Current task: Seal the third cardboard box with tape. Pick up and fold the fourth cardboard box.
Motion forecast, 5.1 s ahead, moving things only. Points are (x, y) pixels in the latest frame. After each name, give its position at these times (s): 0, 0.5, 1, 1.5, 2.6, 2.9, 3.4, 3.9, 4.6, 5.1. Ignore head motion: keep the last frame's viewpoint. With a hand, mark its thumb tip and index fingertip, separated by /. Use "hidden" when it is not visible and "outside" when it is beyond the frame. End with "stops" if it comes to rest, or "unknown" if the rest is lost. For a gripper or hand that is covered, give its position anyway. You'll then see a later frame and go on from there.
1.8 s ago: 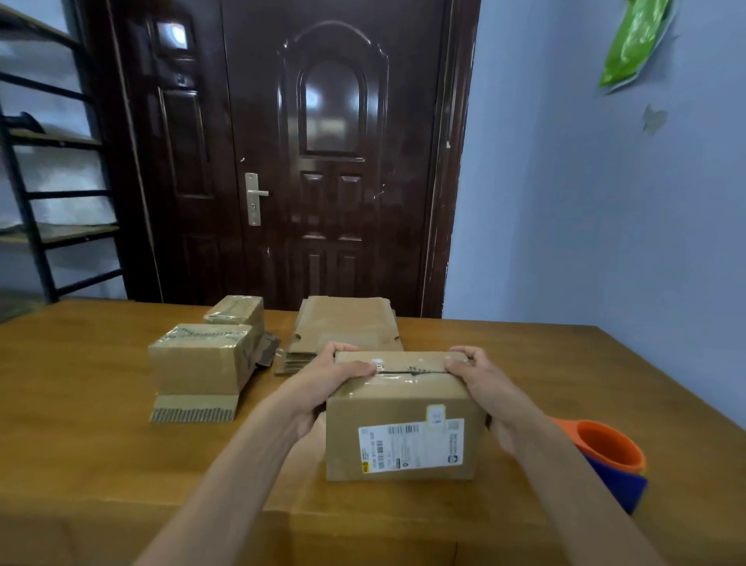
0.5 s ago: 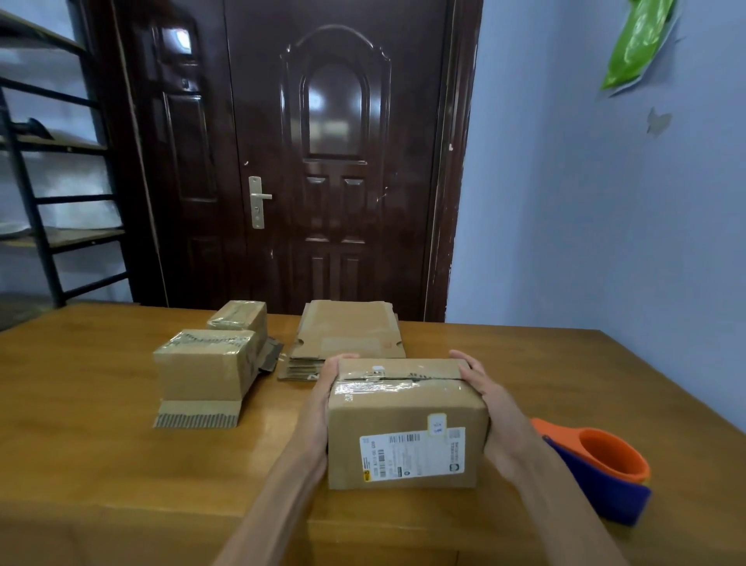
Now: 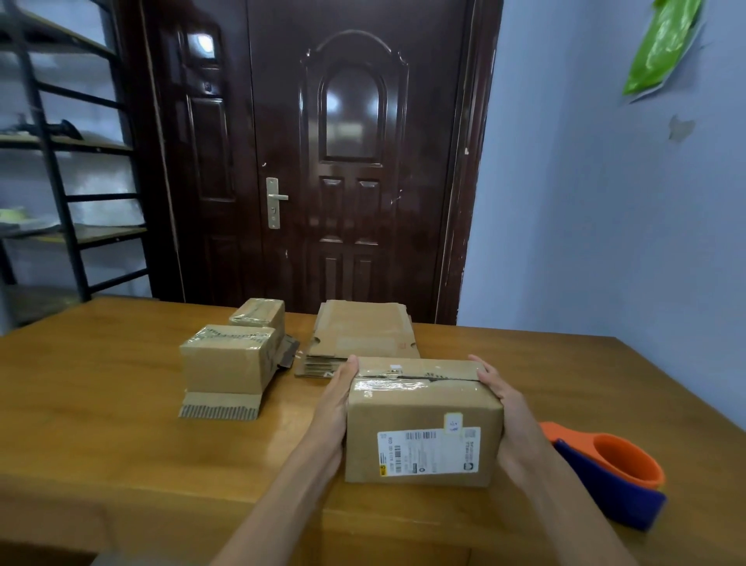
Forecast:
large cardboard box with shipping label: (423, 422) (361, 424) (325, 414) (337, 377) (107, 381) (156, 404) (161, 396) (139, 367) (94, 381) (104, 375)
medium taped cardboard box: (228, 364) (228, 364) (228, 364) (228, 364) (228, 364) (228, 364) (228, 364) (228, 364) (219, 339) (194, 343)
left hand: (362, 352)/(377, 362) (295, 348)/(333, 365) (274, 356)/(310, 377) (287, 339)/(316, 358) (78, 304)/(113, 351) (130, 350)/(151, 382) (129, 360)/(150, 375) (78, 304)/(78, 341) (158, 340)/(109, 322) (165, 339)/(129, 319)
right hand: (478, 369)/(467, 355) (441, 352)/(423, 342) (402, 369)/(391, 354) (417, 344)/(416, 327) (184, 328)/(250, 315) (215, 364)/(276, 343) (212, 371)/(269, 342) (183, 367)/(255, 355) (226, 338)/(253, 315) (175, 363)/(223, 319)

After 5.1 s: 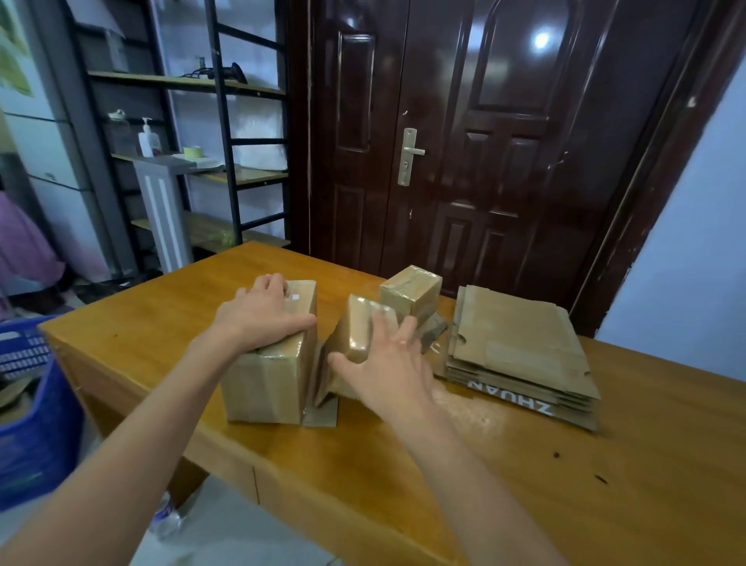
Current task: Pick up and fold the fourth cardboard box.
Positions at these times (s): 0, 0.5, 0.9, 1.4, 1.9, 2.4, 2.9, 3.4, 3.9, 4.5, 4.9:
large cardboard box with shipping label: (273, 362) (271, 341) (277, 322) (277, 324) (278, 359) (284, 351) (233, 323) (413, 311) stops
medium taped cardboard box: (356, 341) (357, 359) (320, 326) stops
small taped cardboard box: (410, 294) (410, 294) (410, 294) (411, 286) (434, 358) (408, 367) (374, 358) (392, 342) (399, 356) (413, 345) (413, 345)
plain foldable cardboard box: (521, 341) (521, 341) (521, 341) (521, 341) (521, 341) (521, 341) (521, 341) (521, 341) (520, 333) (690, 359) (698, 436)
left hand: (319, 318)/(287, 286) (322, 315)/(295, 285) (323, 315)/(297, 283) (322, 314)/(297, 282) (328, 313)/(305, 281) (329, 305)/(312, 277) (315, 285)/(294, 264) (334, 289)/(326, 262) (456, 327)/(454, 298) (598, 322)/(532, 278) (664, 388)/(579, 326)
right hand: (331, 352)/(378, 308) (337, 337)/(356, 318) (395, 242)/(425, 237) (387, 264)/(413, 241) (401, 332)/(419, 303) (396, 326)/(406, 316) (372, 323)/(384, 312) (414, 300)/(421, 284) (474, 365)/(480, 339) outside outside

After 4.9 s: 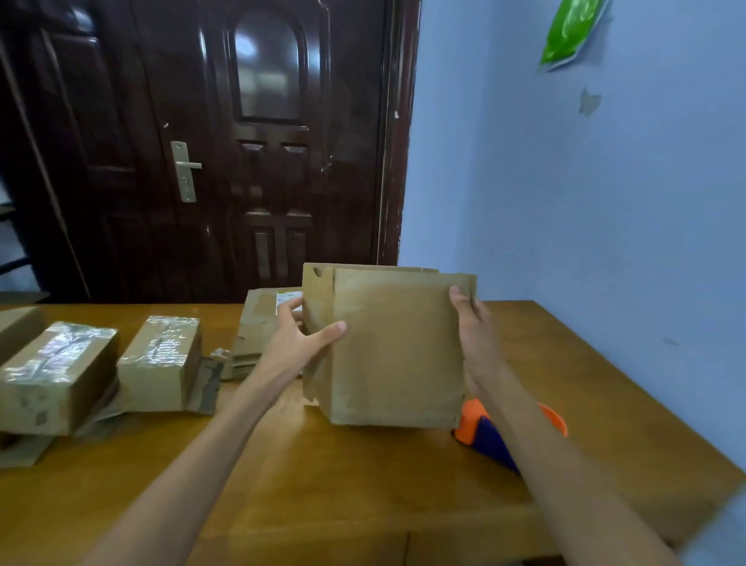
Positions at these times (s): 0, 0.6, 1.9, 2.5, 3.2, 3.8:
plain foldable cardboard box: (388, 347) (348, 374) (344, 374) (340, 386) (338, 408) (292, 390)
left hand: (349, 322)/(306, 296) (306, 383)/(275, 309) (291, 329)/(314, 317) (299, 307)/(312, 318) (285, 368)/(301, 362) (361, 348)/(354, 325)
right hand: (453, 288)/(440, 286) (410, 325)/(416, 294) (404, 302)/(410, 289) (426, 296)/(397, 318) (395, 358)/(375, 353) (363, 388)/(355, 365)

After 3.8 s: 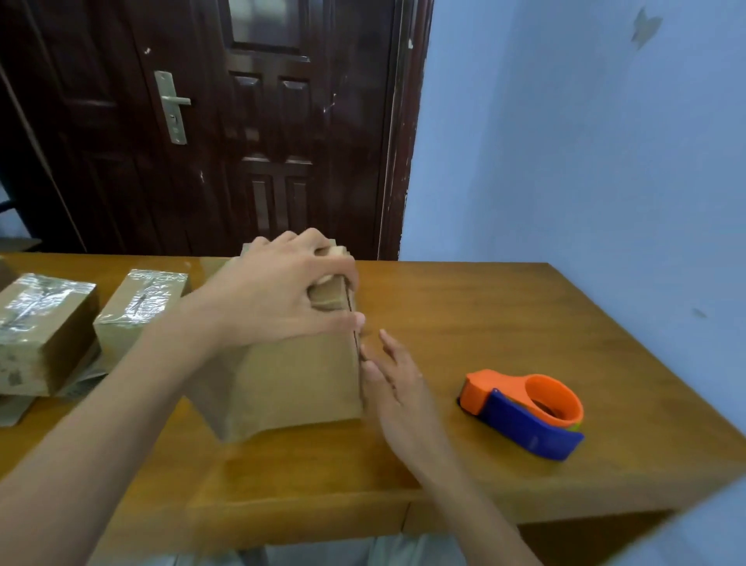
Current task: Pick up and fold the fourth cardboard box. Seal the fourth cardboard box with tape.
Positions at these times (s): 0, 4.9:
plain foldable cardboard box: (286, 362) (286, 328)
orange and blue tape dispenser: (522, 412) (442, 278)
left hand: (366, 317)/(358, 289) (398, 250)/(398, 266)
right hand: (366, 358)/(358, 332) (456, 265)/(419, 257)

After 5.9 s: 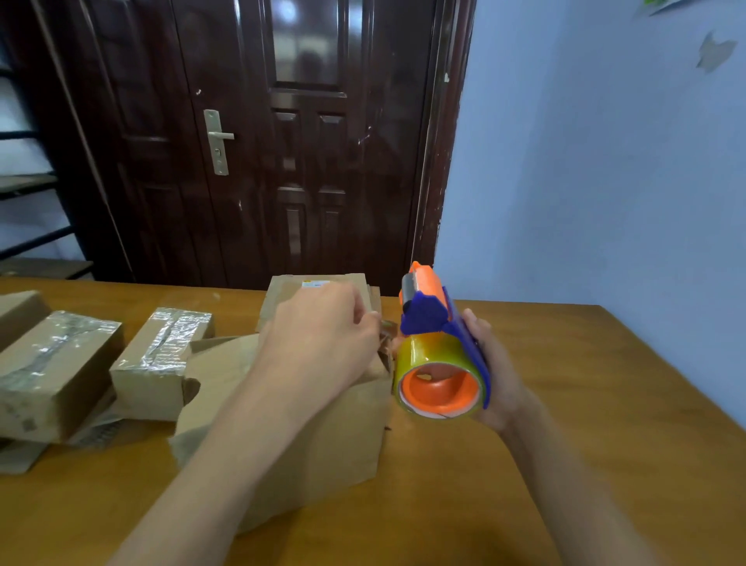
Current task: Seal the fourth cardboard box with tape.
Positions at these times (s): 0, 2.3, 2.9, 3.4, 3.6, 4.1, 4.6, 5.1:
plain foldable cardboard box: (305, 432) (314, 359) (310, 352) (307, 348) (307, 346) (307, 348) (304, 354) (297, 356)
orange and blue tape dispenser: (438, 344) (419, 332) (408, 333) (412, 326) (411, 326) (409, 327) (404, 332) (399, 329)
left hand: (374, 305)/(364, 324) (372, 298)/(362, 317) (360, 300)/(351, 319) (364, 310)/(348, 327) (362, 306)/(347, 325) (358, 303)/(345, 307) (329, 324)/(353, 330) (364, 350)/(352, 299)
right hand: (452, 316)/(407, 324) (440, 317)/(399, 319) (424, 313)/(389, 321) (427, 307)/(388, 315) (423, 304)/(386, 314) (428, 310)/(390, 318) (421, 315)/(387, 322) (432, 303)/(406, 289)

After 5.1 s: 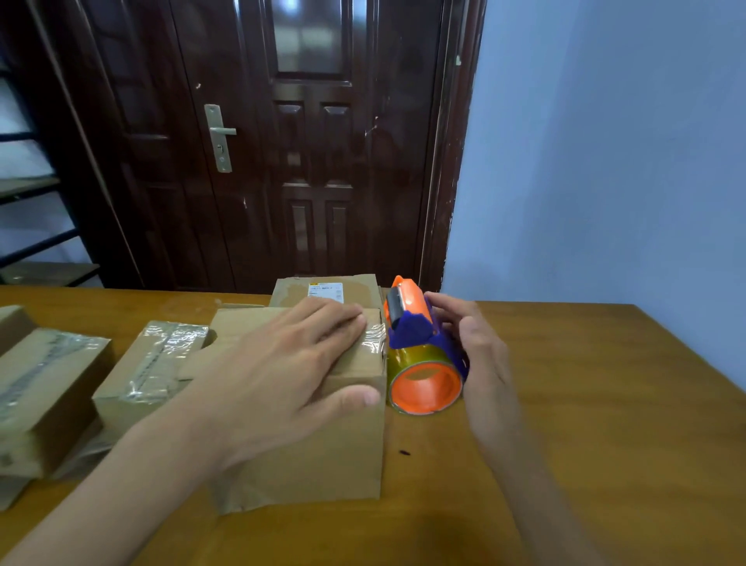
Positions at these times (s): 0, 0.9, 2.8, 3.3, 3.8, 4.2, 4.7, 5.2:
plain foldable cardboard box: (297, 414) (428, 516) hidden hidden hidden outside outside outside
orange and blue tape dispenser: (421, 348) (392, 352) hidden hidden hidden (651, 541) outside outside
left hand: (382, 382)/(365, 314) (372, 479)/(332, 394) unknown
right hand: (460, 317)/(427, 300) (301, 347)/(329, 305) unknown

